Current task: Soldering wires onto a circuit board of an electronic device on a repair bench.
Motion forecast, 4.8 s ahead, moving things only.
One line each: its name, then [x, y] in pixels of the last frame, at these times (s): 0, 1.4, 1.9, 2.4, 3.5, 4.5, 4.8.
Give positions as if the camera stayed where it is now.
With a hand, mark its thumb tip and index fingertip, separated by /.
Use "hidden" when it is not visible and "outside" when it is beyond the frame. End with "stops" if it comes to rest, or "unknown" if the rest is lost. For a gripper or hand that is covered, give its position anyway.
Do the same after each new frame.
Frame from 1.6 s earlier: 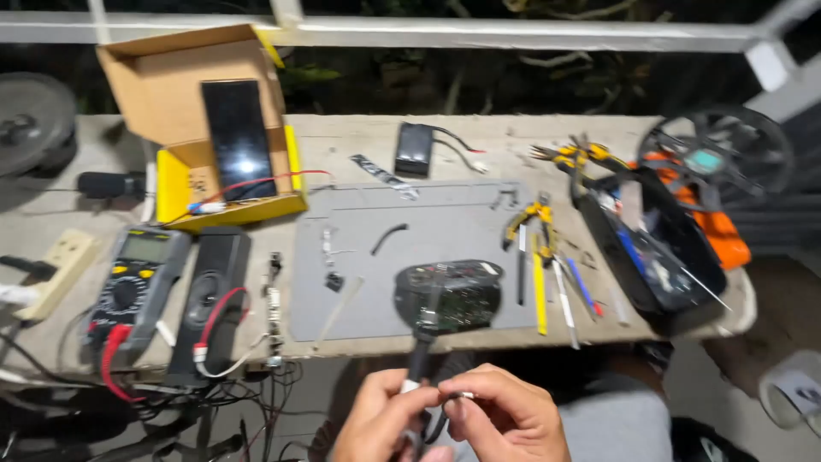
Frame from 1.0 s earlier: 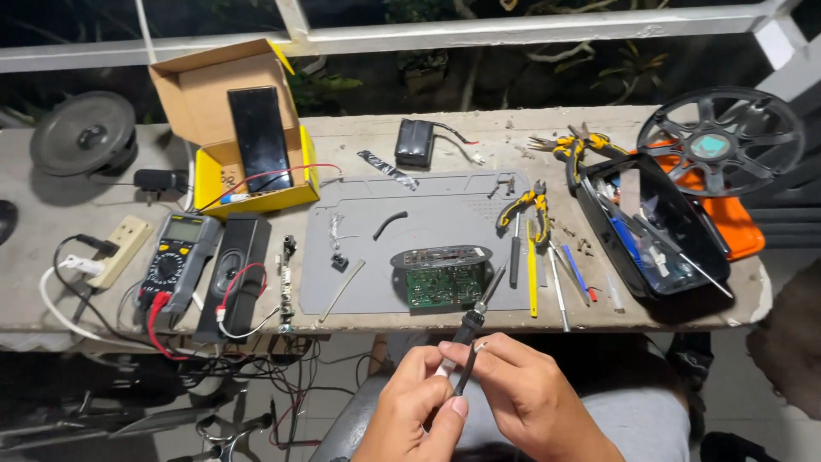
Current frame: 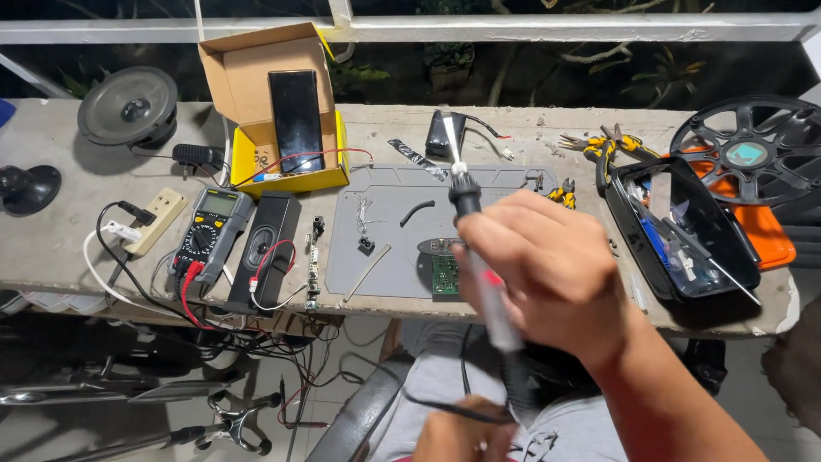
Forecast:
soldering iron with white handle: [477, 244] [452, 327] [454, 330] [450, 323] [437, 322] stops
thin silver solder wire: [364, 214] [364, 214] hidden hidden [362, 284] [347, 263] [368, 274]
left hand: [507, 435]/[487, 442] [354, 419]/[372, 420] [352, 221]/[364, 224] [369, 201]/[370, 204] [361, 267]/[358, 267] [359, 262]/[361, 265] [374, 280]/[373, 283]
right hand: [461, 251]/[463, 235] [421, 335]/[428, 333] [422, 341]/[428, 339] [420, 342]/[425, 334] [410, 333]/[413, 325] [408, 344]/[412, 338] [409, 342]/[413, 335]

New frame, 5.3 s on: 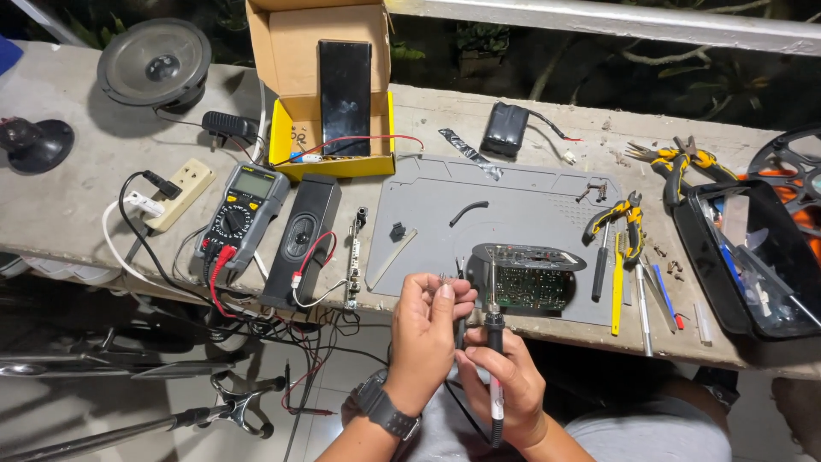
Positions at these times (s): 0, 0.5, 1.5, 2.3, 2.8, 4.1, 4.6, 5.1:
soldering iron with white handle: [495, 344] [512, 291] [516, 279] [484, 291] [499, 294] [541, 290] [586, 281] [508, 306]
thin silver solder wire: [436, 295] [442, 291] [430, 293] [444, 294] [436, 299] [450, 295] [471, 297] [459, 295]
left hand: [449, 289]/[447, 289] [448, 290]/[448, 290] [441, 285]/[441, 284] [439, 286]/[460, 281] [459, 292]/[452, 288] [456, 292]/[446, 277] [446, 299]/[472, 295] [454, 294]/[465, 296]
right hand: [461, 358]/[470, 354] [473, 304]/[482, 296] [495, 288]/[484, 281] [463, 307]/[457, 291] [479, 302]/[466, 295] [519, 305]/[508, 291] [538, 299]/[556, 281] [464, 311]/[476, 308]

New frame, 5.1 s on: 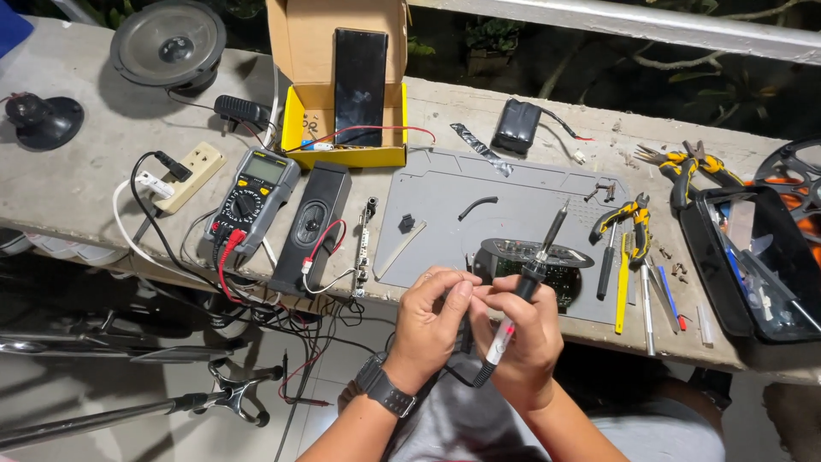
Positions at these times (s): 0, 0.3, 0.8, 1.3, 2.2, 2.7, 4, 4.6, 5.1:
soldering iron with white handle: [521, 298] [526, 294] [507, 269] [570, 268] [576, 337] stops
short black cable with stripped ends: [464, 321] [466, 323] [468, 323] [473, 300] [478, 293] stops
thin silver solder wire: [472, 285] [472, 285] [461, 275] [453, 281] stops
right hand: [476, 301]/[489, 298] [491, 301]/[491, 295] [483, 280]/[476, 276] [528, 277]/[531, 273] [567, 333]/[565, 313] stops

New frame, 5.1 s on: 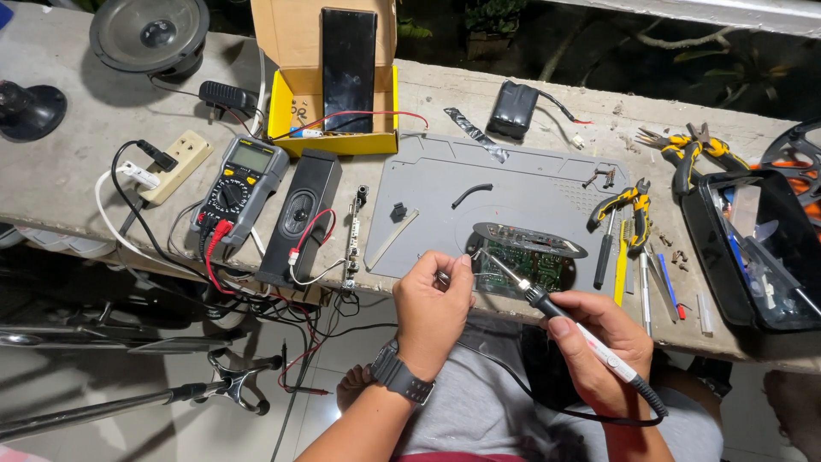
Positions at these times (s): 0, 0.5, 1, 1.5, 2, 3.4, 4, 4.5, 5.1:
soldering iron with white handle: [568, 325] [568, 325] [569, 324] [568, 324] [569, 324] [570, 322] [590, 326] [590, 343] [571, 347]
short black cable with stripped ends: [473, 285] [474, 285] [474, 284] [474, 283] [473, 283] hidden [477, 265] [475, 272] [466, 272]
left hand: [467, 260]/[461, 284] [469, 259]/[464, 284] [472, 258]/[466, 283] [472, 257]/[469, 280] [475, 257]/[473, 278] [480, 259]/[477, 274] [457, 256]/[462, 273] [457, 271]/[466, 269] [456, 273]/[457, 280]
right hand: [557, 322]/[556, 299] [557, 322]/[556, 299] [557, 322]/[557, 299] [557, 321]/[556, 299] [556, 320]/[556, 300] [558, 321]/[558, 298] [588, 327]/[586, 305] [588, 336]/[584, 316] [568, 341]/[566, 320]

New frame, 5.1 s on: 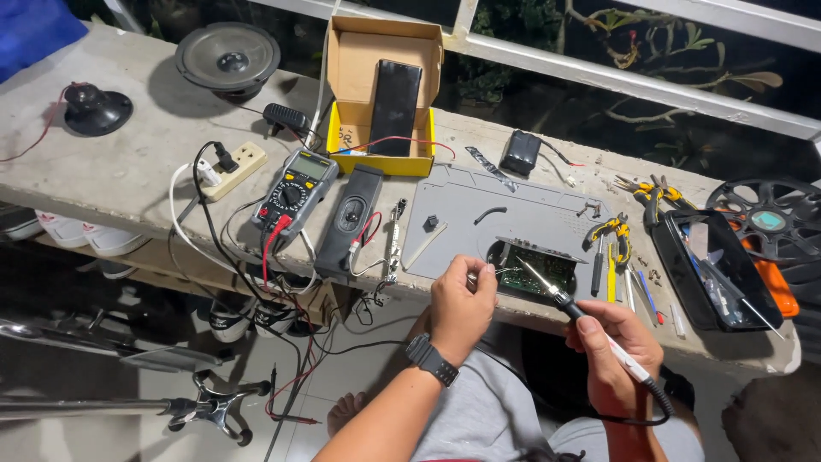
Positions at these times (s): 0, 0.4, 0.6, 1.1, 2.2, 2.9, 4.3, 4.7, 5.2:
soldering iron with white handle: [588, 326] [579, 319] [578, 321] [579, 325] [588, 315] stops
right hand: [586, 320]/[581, 305] [573, 311]/[569, 300] [573, 313]/[569, 301] [573, 317]/[571, 304] [577, 305]/[572, 295] stops

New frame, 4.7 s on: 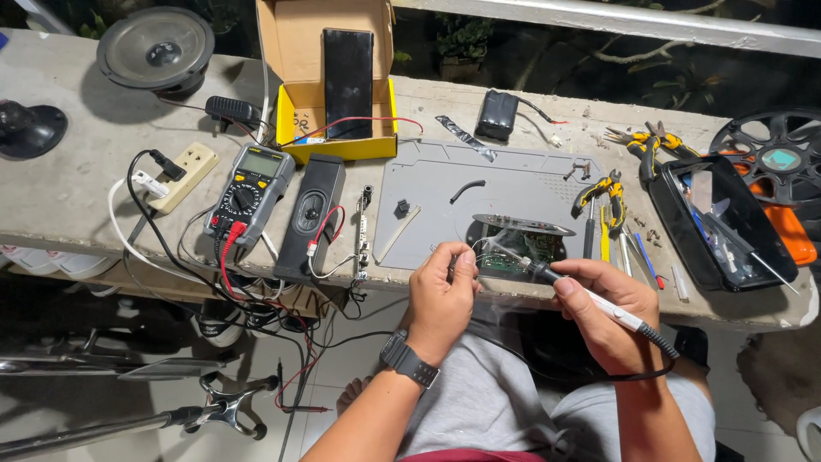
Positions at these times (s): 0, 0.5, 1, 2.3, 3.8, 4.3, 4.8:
soldering iron with white handle: [573, 287] [573, 287] [573, 287] [587, 292] [600, 286] [520, 301] [544, 311]
short black cable with stripped ends: [478, 259] [478, 259] [478, 258] [478, 258] [481, 255] [481, 263] [505, 280]
thin silver solder wire: [464, 254] [464, 254] [464, 253] [463, 255] [459, 260] [445, 261] [436, 260]
left hand: [465, 250]/[474, 260] [466, 250]/[476, 258] [466, 251]/[475, 258] [468, 253]/[475, 260] [468, 253]/[474, 259] [451, 250]/[456, 253] [445, 247]/[451, 252]
right hand: [561, 280]/[557, 267] [561, 280]/[558, 267] [563, 280]/[559, 268] [567, 283]/[560, 270] [597, 296]/[591, 264] [472, 304]/[502, 305] [491, 308]/[529, 310]

